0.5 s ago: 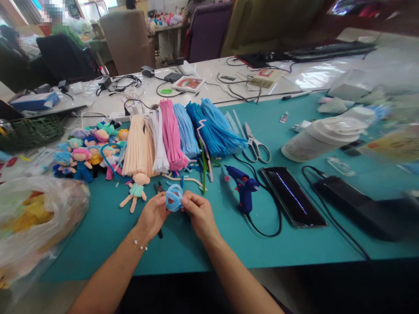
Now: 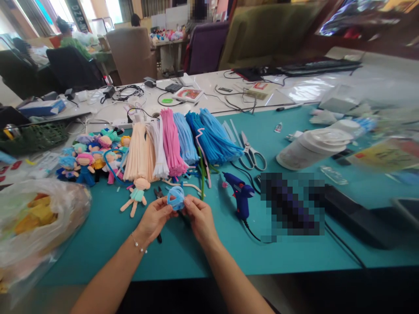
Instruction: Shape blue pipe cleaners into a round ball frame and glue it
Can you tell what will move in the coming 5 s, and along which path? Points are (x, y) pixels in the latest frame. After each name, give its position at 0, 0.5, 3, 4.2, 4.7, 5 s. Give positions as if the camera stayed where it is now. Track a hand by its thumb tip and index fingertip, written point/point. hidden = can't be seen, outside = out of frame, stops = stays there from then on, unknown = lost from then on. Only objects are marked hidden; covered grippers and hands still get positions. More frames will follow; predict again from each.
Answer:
left hand: (174, 205)/(173, 200) (171, 203)/(172, 201) outside outside outside outside

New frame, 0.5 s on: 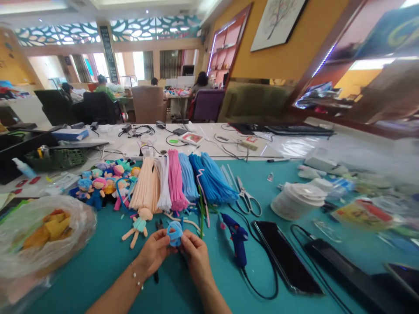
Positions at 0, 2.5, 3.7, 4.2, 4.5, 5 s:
light blue pipe cleaner ball: (174, 233) (179, 243) stops
left hand: (170, 236)/(170, 235) outside unknown

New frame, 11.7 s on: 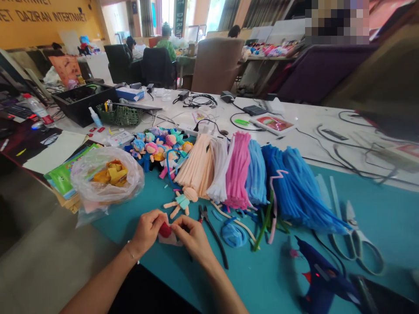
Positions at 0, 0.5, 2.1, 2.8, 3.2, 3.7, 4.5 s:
pink wrapper with red logo: (168, 233) (159, 234) (109, 168) (101, 173) stops
small sachet with dark contents: hidden (175, 228) (164, 210) (174, 223) (175, 231) (179, 229) (180, 237)
left hand: (165, 213)/(165, 224) (164, 231)/(164, 229) (113, 165)/(101, 170) (175, 221)/(177, 222) (178, 223)/(175, 227) (178, 223)/(174, 233) (181, 224)/(176, 231)
right hand: (170, 223)/(174, 232) (180, 214)/(183, 223) (170, 199)/(175, 208) (188, 214)/(187, 218) (183, 222)/(183, 231) (180, 221)/(183, 231) (183, 219)/(189, 231)

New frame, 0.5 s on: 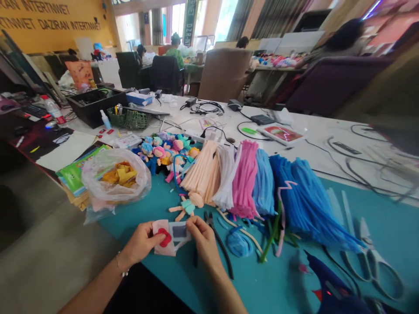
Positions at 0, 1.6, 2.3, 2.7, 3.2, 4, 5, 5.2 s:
pink wrapper with red logo: (164, 238) (118, 169) (109, 174) stops
small sachet with dark contents: (180, 233) (171, 214) (179, 228) (180, 236) (184, 234) (185, 242) (171, 254) (176, 248)
left hand: (169, 235)/(169, 233) (123, 166)/(110, 171) (181, 226)/(182, 227) (183, 228)/(180, 232) (184, 229)/(179, 238) (187, 229)/(181, 236) (182, 235)/(167, 245) (188, 231)/(172, 240)
right hand: (186, 219)/(188, 228) (177, 203)/(182, 213) (195, 220)/(193, 223) (189, 227)/(189, 236) (186, 226)/(189, 237) (189, 225)/(194, 237) (177, 239)/(188, 255) (182, 237)/(192, 255)

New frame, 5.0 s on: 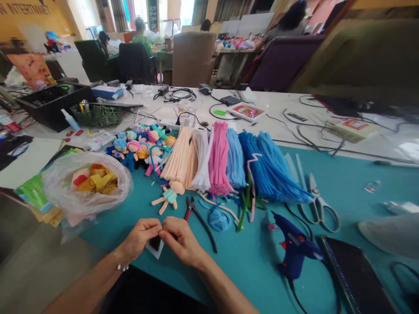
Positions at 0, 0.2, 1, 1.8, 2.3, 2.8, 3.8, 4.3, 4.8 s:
small sachet with dark contents: (155, 245) (160, 238) (161, 238) (169, 224) (164, 237) (166, 252) (170, 244) (164, 233) (157, 231)
gray-handled scissors: (318, 201) (318, 201) (318, 201) (318, 201) (318, 201) (318, 201) (327, 201) (354, 203) (253, 265)
left hand: (164, 224)/(152, 237) (169, 218)/(156, 231) (167, 220)/(155, 231) (168, 211)/(170, 219) (164, 225)/(164, 230) (167, 242)/(163, 254) (176, 247)/(168, 237) (167, 234)/(160, 228) (158, 231)/(153, 226)
right hand: (159, 229)/(172, 241) (165, 226)/(176, 240) (165, 218)/(172, 230) (169, 202)/(172, 212) (170, 219)/(173, 232) (176, 245)/(174, 254) (324, 216)/(322, 215) (360, 189)/(333, 200) (254, 301)/(234, 251)

